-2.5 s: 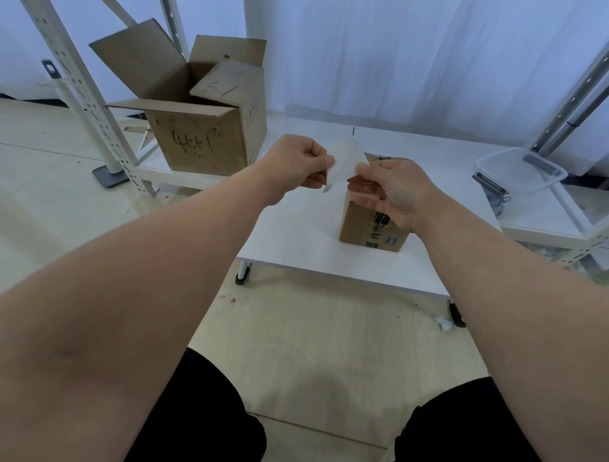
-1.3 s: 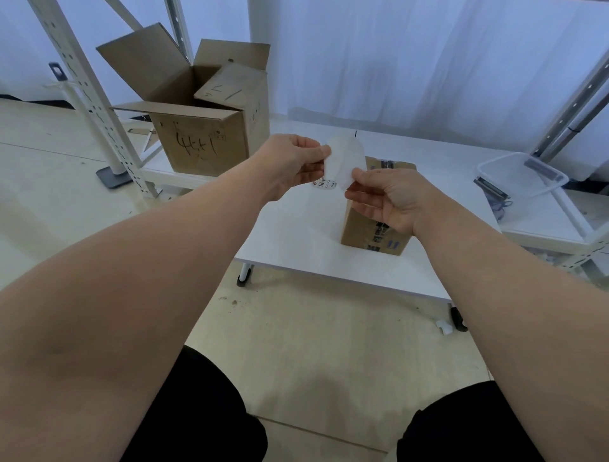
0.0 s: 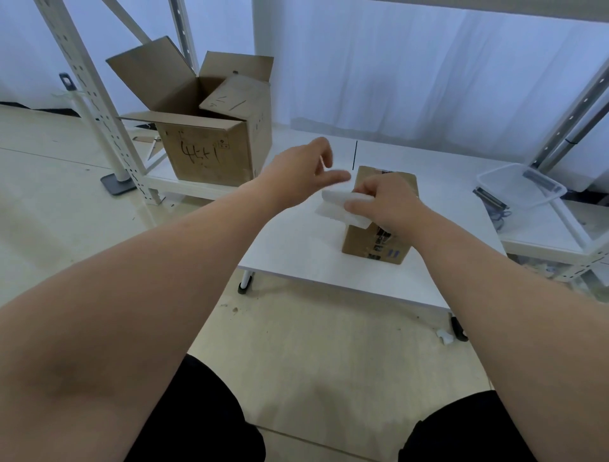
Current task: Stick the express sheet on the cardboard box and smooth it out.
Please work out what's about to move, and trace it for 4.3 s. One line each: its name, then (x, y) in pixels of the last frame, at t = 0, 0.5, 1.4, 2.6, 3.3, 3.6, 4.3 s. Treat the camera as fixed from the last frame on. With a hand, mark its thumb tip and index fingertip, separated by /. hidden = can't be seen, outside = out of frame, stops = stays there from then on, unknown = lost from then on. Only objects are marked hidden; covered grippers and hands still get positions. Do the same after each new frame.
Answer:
white printed shipping label: (346, 208) (345, 181) (345, 188) (335, 197) (348, 177) (349, 183) (351, 183)
translucent label backing paper: (343, 208) (339, 183) (329, 189) (314, 201) (324, 183) (322, 186) (317, 186)
left hand: (351, 174)/(328, 165) (337, 172)/(329, 177) (330, 175)/(322, 180) (322, 179)/(317, 186) (328, 158)/(325, 167) (326, 165)/(319, 175) (314, 170)/(307, 180)
right hand: (344, 199)/(347, 200) (344, 187)/(347, 180) (346, 173)/(353, 173) (339, 184)/(337, 185) (345, 169)/(357, 169) (348, 172)/(357, 170) (353, 174)/(360, 172)

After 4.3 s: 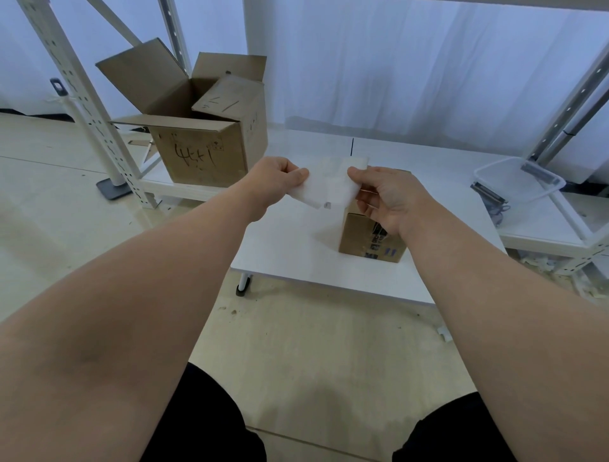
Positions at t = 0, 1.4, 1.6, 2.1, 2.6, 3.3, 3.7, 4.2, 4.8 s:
white printed shipping label: (344, 182) (351, 169) (352, 172) (359, 177) (359, 171) (351, 180) (350, 180) (352, 190) (343, 198)
translucent label backing paper: (310, 186) (317, 162) (316, 163) (329, 166) (315, 157) (309, 165) (305, 166) (305, 179) (308, 216)
left hand: (306, 170)/(299, 181) (301, 151)/(301, 166) (298, 152)/(296, 168) (320, 162)/(314, 166) (321, 163)/(313, 156) (313, 170)/(304, 165) (306, 174)/(299, 171) (308, 179)/(294, 175) (318, 194)/(302, 195)
right hand: (346, 173)/(353, 171) (359, 163)/(368, 167) (362, 166)/(370, 170) (366, 161)/(368, 157) (364, 166)/(370, 162) (362, 174)/(374, 171) (366, 174)/(374, 171) (367, 183)/(373, 183) (353, 189)/(355, 188)

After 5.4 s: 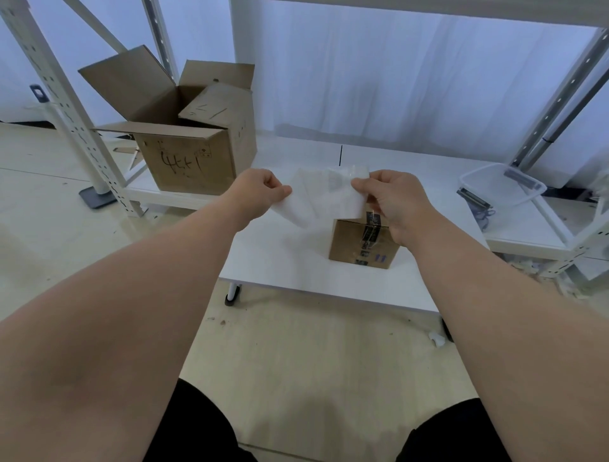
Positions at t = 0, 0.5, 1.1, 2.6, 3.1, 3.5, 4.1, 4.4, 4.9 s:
white printed shipping label: (337, 192) (332, 201) (340, 192) (353, 167) (352, 172) (354, 175) (360, 166) (364, 166) (377, 159)
translucent label backing paper: (298, 203) (301, 220) (306, 206) (308, 178) (301, 187) (297, 195) (287, 190) (291, 191) (306, 159)
left hand: (291, 188)/(281, 195) (298, 197)/(293, 203) (299, 191)/(293, 196) (297, 149)/(292, 163) (288, 151)/(283, 160) (287, 160)/(283, 172) (280, 159)/(274, 170) (292, 167)/(284, 171) (293, 154)/(279, 146)
right hand: (350, 182)/(355, 185) (341, 186)/(342, 188) (354, 176)/(352, 179) (373, 164)/(374, 166) (373, 166)/(376, 169) (378, 170)/(381, 173) (381, 166)/(381, 170) (385, 167)/(386, 169) (398, 165)/(401, 166)

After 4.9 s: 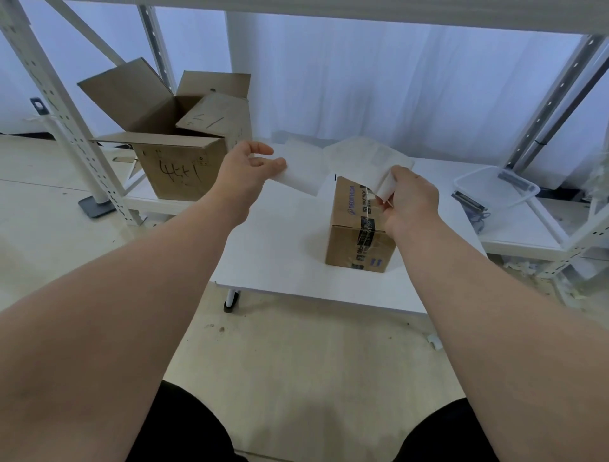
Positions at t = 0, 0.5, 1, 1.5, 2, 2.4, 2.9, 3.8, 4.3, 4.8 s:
white printed shipping label: (369, 165) (372, 167) (390, 174) (381, 177) (375, 181) (388, 179) (407, 180) (415, 189) (392, 184) (399, 183)
translucent label backing paper: (300, 167) (295, 171) (266, 208) (269, 202) (276, 223) (276, 223) (276, 223) (276, 223) (276, 223) hidden
small taped cardboard box: (362, 225) (362, 225) (362, 225) (362, 225) (362, 225) (362, 225) (364, 225) (360, 222) (361, 242) (360, 243)
left hand: (286, 162)/(273, 154) (281, 173)/(270, 167) (253, 195)/(247, 190) (274, 211)/(270, 190) (292, 254)/(284, 240) (291, 244)/(276, 252) (362, 207)/(337, 188) (359, 202)/(339, 210) (338, 230)/(324, 211) (361, 234)/(354, 218)
right hand: (389, 170)/(392, 171) (391, 169)/(395, 170) (396, 175)/(398, 176) (380, 172)/(386, 172) (377, 175)/(378, 176) (390, 172)/(392, 172) (410, 170)/(413, 171) (419, 179)/(420, 180) (398, 174)/(399, 174) (401, 178)/(401, 181)

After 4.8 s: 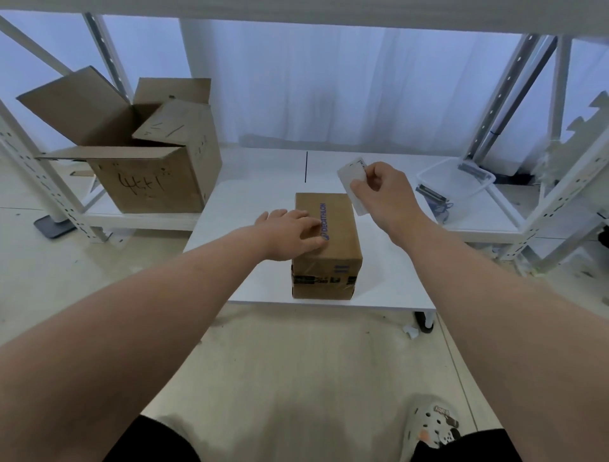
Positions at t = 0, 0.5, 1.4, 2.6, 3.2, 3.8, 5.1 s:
white printed shipping label: (355, 185) (330, 190) (318, 189) (328, 200) (339, 216) (326, 213) (328, 212)
left hand: (324, 237)/(318, 220) (311, 179)/(312, 175) (304, 179)/(305, 167) (315, 215)/(313, 184) (312, 212)/(302, 190) (305, 215)/(302, 199) (309, 219)/(318, 197)
right hand: (356, 180)/(357, 182) (328, 194)/(333, 198) (318, 205)/(320, 205) (339, 194)/(336, 183) (346, 211)/(345, 199) (342, 215)/(335, 199) (349, 221)/(341, 211)

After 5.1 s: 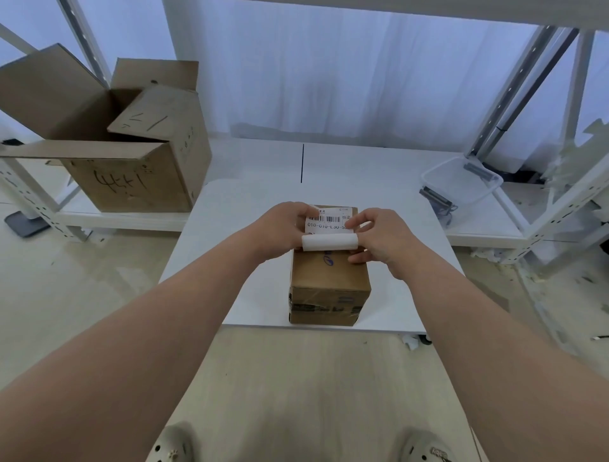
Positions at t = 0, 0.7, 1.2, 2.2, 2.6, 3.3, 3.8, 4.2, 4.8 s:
left hand: (308, 237)/(318, 211) (308, 240)/(313, 222) (312, 232)/(313, 209) (304, 232)/(315, 228) (301, 235)/(314, 228) (301, 235)/(316, 234) (311, 238)/(319, 230) (287, 227)/(312, 230) (316, 245)/(332, 243)
right hand: (353, 240)/(344, 228) (355, 235)/(343, 228) (351, 230)/(340, 223) (356, 234)/(345, 225) (352, 234)/(342, 226) (353, 236)/(341, 225) (350, 234)/(340, 228) (355, 240)/(342, 235) (343, 219)/(345, 221)

